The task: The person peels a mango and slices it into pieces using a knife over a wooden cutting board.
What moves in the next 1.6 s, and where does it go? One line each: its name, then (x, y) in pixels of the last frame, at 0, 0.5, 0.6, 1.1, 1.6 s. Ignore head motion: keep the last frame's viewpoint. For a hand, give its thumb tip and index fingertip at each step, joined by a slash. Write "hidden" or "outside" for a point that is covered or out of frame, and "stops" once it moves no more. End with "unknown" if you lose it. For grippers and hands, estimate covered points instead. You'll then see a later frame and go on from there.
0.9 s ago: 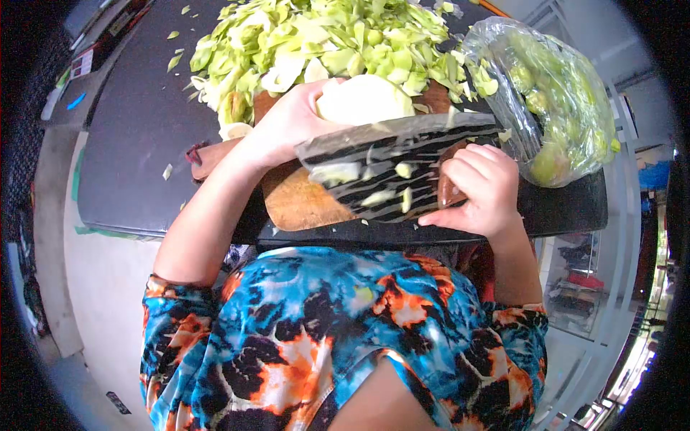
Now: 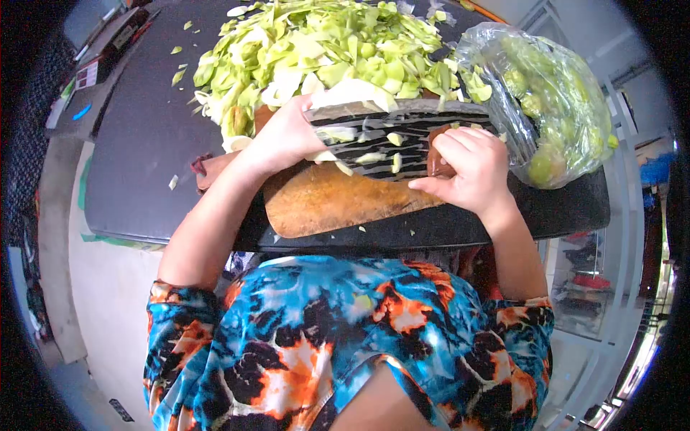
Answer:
large black cleaver with wooden handle: (395, 138) (436, 96) (407, 106) (371, 133) (381, 72)
peeled pale mango: (351, 99) (359, 116) (346, 112) (304, 63) (319, 96)
left hand: (351, 141)/(357, 112) (355, 136)/(346, 104) (348, 120)/(342, 97) (320, 92)/(331, 79) (340, 117)/(353, 99)
right hand: (409, 189)/(447, 164) (450, 144)/(470, 136) (424, 160)/(454, 146) (389, 193)/(429, 161) (381, 131)/(421, 121)

